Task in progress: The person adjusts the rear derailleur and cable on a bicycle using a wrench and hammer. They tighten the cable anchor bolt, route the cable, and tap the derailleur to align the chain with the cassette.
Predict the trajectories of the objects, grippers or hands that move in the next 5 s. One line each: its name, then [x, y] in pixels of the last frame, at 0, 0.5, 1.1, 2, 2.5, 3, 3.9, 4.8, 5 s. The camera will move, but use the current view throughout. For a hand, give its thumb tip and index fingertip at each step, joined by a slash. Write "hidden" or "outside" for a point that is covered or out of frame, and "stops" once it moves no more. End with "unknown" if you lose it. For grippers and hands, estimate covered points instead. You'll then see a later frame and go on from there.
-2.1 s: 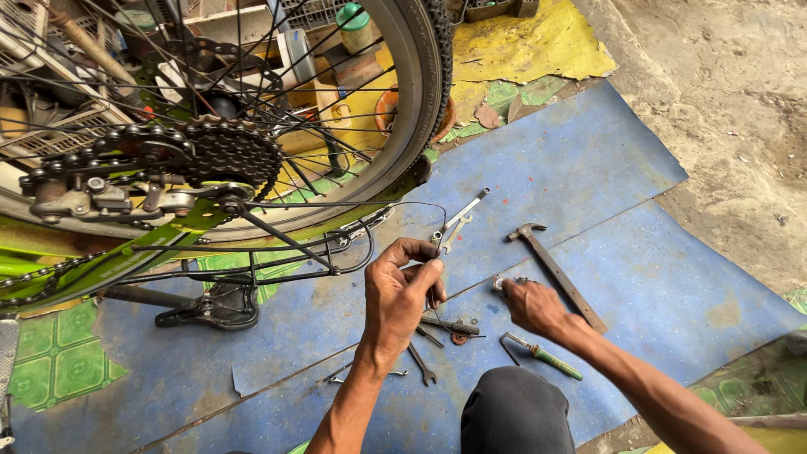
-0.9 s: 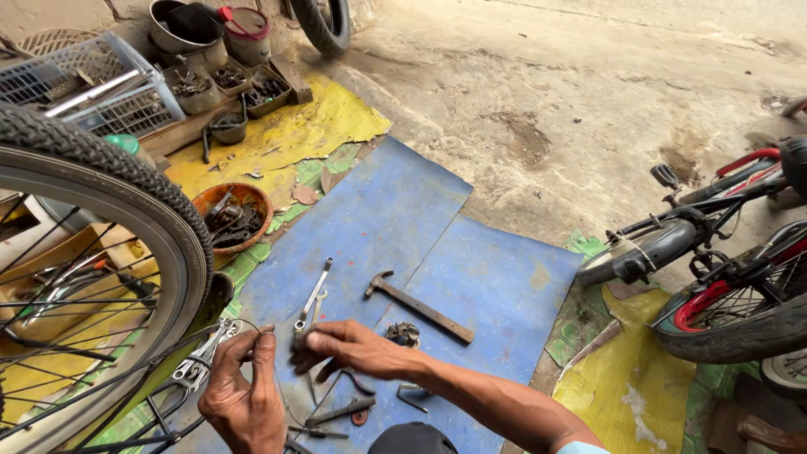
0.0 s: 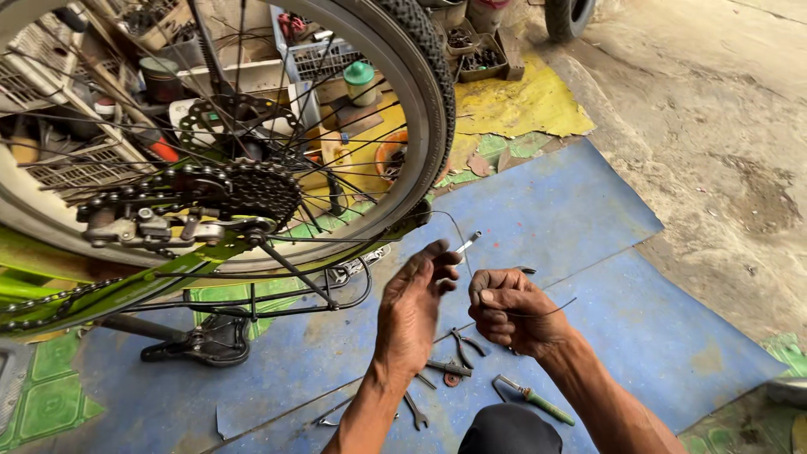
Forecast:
thin gear cable: [454, 223] [452, 236] [448, 244] [448, 247] [449, 248] [436, 237] hidden [421, 170] [418, 165]
rear derailleur: [149, 228] [149, 228] [149, 228] [149, 228] [149, 228] [149, 228] [149, 228] [125, 228] [124, 215]
left hand: [427, 268]/[445, 256] [461, 284]/[457, 275] [454, 280]/[456, 280] [451, 292]/[448, 286] [450, 285]/[457, 286] [460, 288]/[463, 286] [212, 319]/[198, 311] [197, 207]/[144, 182] [212, 206]/[115, 172]
right hand: [488, 293]/[482, 303] [475, 294]/[472, 304] [466, 306]/[464, 308] [472, 305]/[471, 315] [468, 316]/[471, 326] [487, 313]/[482, 315] [473, 273]/[468, 264] [301, 230]/[253, 209] [297, 234]/[255, 214]

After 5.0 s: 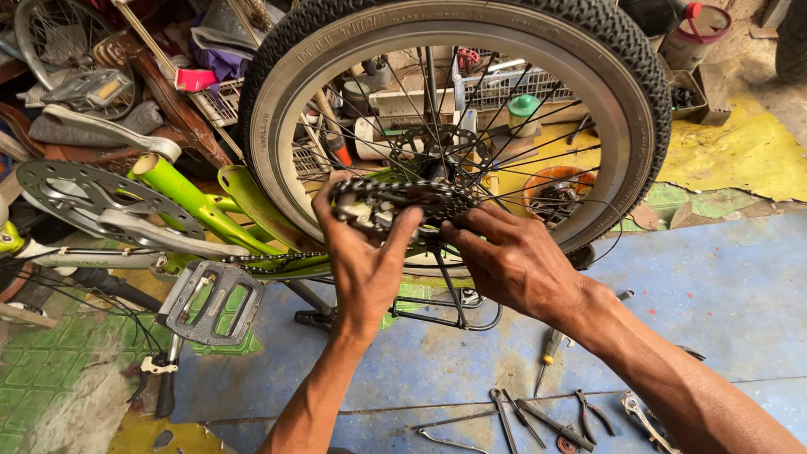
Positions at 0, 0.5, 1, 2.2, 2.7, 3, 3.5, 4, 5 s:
flat metal file: [552, 424] [552, 424] [552, 424] [552, 423] [549, 414] [548, 413] [541, 362] [511, 269] [522, 257]
thin gear cable: [614, 211] [615, 244] [612, 259] hidden [685, 203] stops
rear derailleur: [372, 212] [412, 197] [444, 195] [462, 228] [458, 202] [467, 204] [468, 206] [459, 201] [458, 202]
left hand: [413, 214]/[353, 175] [442, 212]/[381, 151] [456, 213]/[416, 142] [448, 225]/[416, 180] [456, 217]/[423, 134] [458, 216]/[425, 137] [457, 218]/[424, 141] [456, 219]/[420, 140] [457, 217]/[420, 136]
right hand: [470, 252]/[443, 227] [469, 252]/[460, 242] [467, 250]/[468, 247] [569, 436]/[567, 406] [558, 411]/[562, 408] [553, 409]/[560, 412] [563, 374]/[558, 368] [535, 280]/[531, 264] [553, 279]/[554, 258]

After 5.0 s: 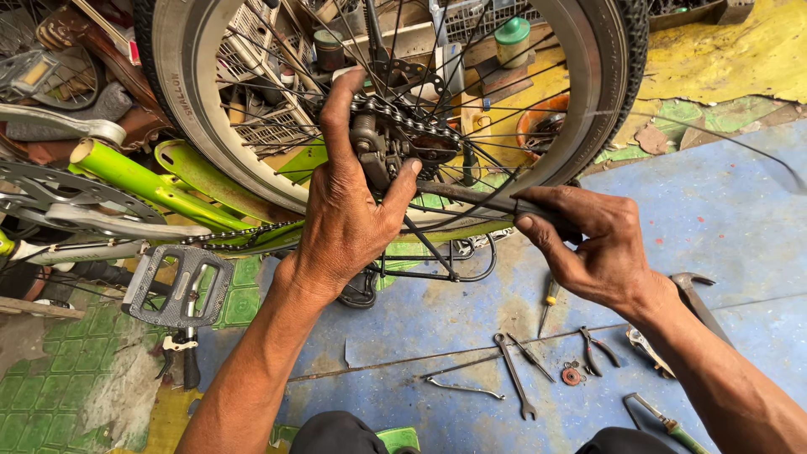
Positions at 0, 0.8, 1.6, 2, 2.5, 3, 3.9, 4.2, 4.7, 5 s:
claw hammer with wooden handle: [716, 334] [723, 336] [723, 348] [580, 282] [481, 252] [459, 250] [443, 264] [463, 274] [442, 267] [446, 274]
flat metal file: [492, 202] [539, 391] stops
rear derailleur: [377, 149] hidden [374, 143] [372, 140] [385, 142] [383, 146] [389, 145] [394, 143] stops
right hand: [531, 221]/[532, 198] [720, 332]/[741, 308] [686, 312]/[703, 339] [565, 292]/[561, 278] [463, 271]/[463, 261] [454, 268]/[457, 267] [436, 281]/[438, 269] [440, 283]/[441, 268] [427, 286]/[427, 279] [433, 282]/[432, 275]

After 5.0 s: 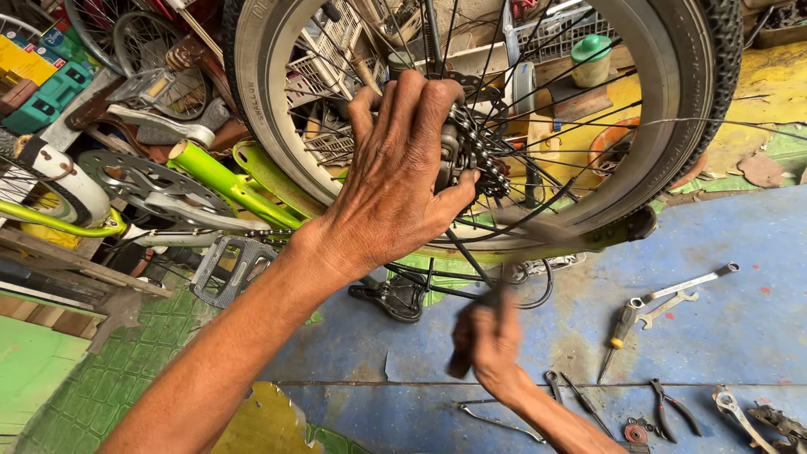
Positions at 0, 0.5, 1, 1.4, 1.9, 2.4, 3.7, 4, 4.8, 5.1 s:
claw hammer with wooden handle: [496, 295] [509, 290] [505, 287] [514, 291] [512, 308] [694, 373] outside stops
rear derailleur: [451, 155] [460, 153] [461, 154] [461, 153] [483, 161] [485, 164] [480, 153] [475, 156] [479, 157] [480, 168]
left hand: [470, 176]/[460, 100] [473, 177]/[466, 100] [474, 179]/[467, 99] [473, 179]/[467, 103] [484, 185]/[493, 104] [489, 184]/[512, 98] [455, 214]/[434, 196] [460, 212]/[440, 204] [460, 213]/[438, 203] [445, 217]/[430, 204]
right hand: [482, 302]/[482, 295] [488, 306]/[488, 292] [481, 305]/[480, 298] [487, 304]/[487, 297] [496, 325]/[498, 323] [683, 374]/[694, 362] [523, 155]/[542, 72] [525, 155]/[536, 76] [551, 167]/[576, 74] [603, 270]/[601, 237]

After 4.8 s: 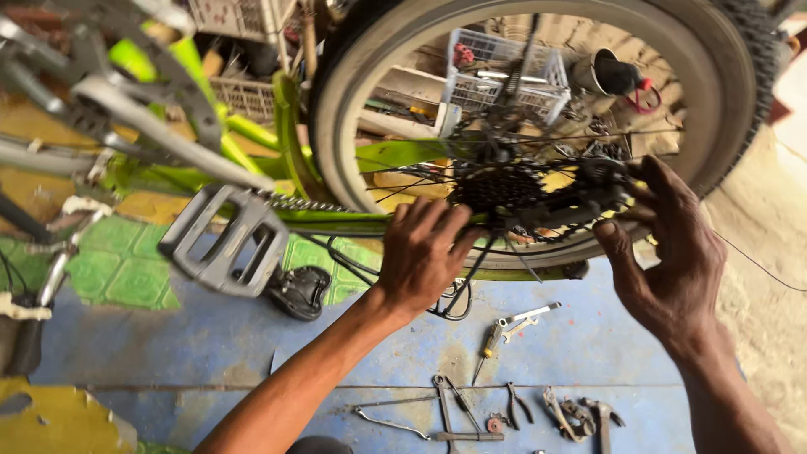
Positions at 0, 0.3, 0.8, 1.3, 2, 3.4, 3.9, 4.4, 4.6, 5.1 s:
left hand: [483, 232]/[466, 217] [469, 231]/[460, 216] [452, 230]/[444, 215] [437, 231]/[429, 215] [430, 236]/[419, 223] [455, 231]/[441, 216] stops
right hand: [605, 221]/[651, 165] [578, 301]/[586, 277] [544, 352]/[541, 344] [532, 391]/[530, 389] [493, 441]/[492, 432] [483, 434]/[483, 411] [484, 431]/[485, 417] [485, 430]/[485, 407] [481, 429]/[483, 406] [494, 413]/[491, 388]

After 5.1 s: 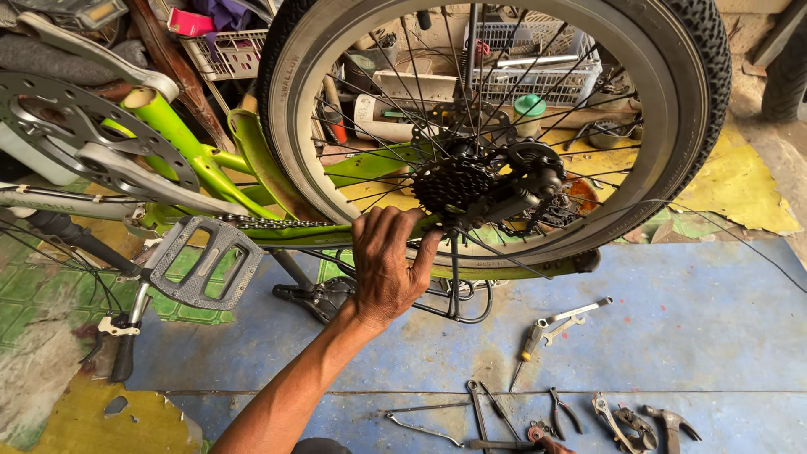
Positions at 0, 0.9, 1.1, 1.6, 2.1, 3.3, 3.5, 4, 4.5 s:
left hand: [438, 232]/[422, 217] [437, 232]/[423, 217] [438, 234]/[423, 218] [441, 233]/[426, 216] [439, 232]/[425, 216] [439, 234]/[423, 218] [438, 234]/[422, 216] [295, 158]/[248, 130] [297, 113]/[250, 83]
right hand: [525, 422]/[522, 394] [602, 232]/[609, 216] [642, 207]/[649, 184] [638, 211]/[647, 193] [646, 207]/[687, 155] [633, 214]/[641, 194] [623, 222]/[632, 203] [584, 241]/[590, 224] [589, 237]/[598, 220]

